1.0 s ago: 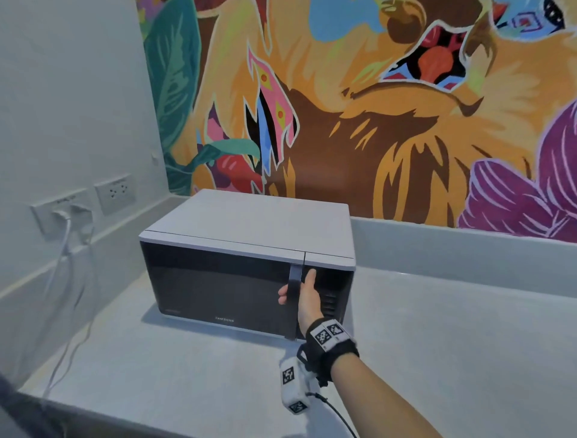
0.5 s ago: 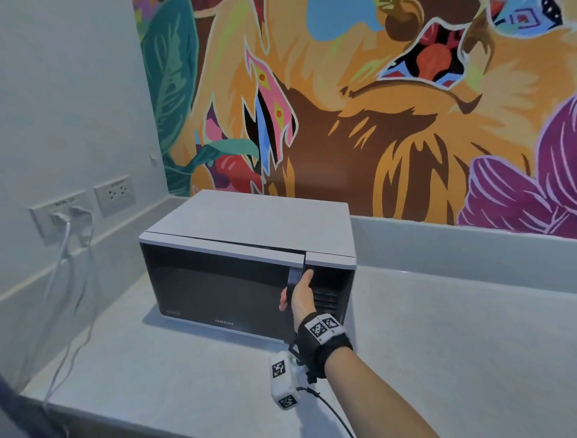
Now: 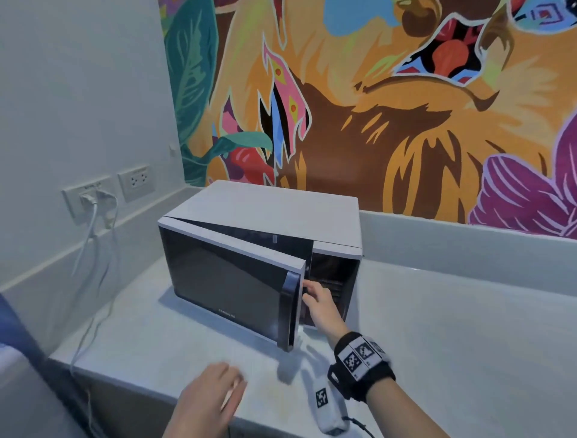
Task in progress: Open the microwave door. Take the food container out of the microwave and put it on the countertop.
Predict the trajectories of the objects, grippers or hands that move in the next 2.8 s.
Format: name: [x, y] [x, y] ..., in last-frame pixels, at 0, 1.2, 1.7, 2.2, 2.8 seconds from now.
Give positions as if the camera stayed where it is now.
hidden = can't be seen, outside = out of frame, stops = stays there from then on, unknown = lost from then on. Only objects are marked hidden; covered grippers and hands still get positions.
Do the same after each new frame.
round translucent food container: hidden [254, 259] [252, 262] [249, 265] [324, 363]

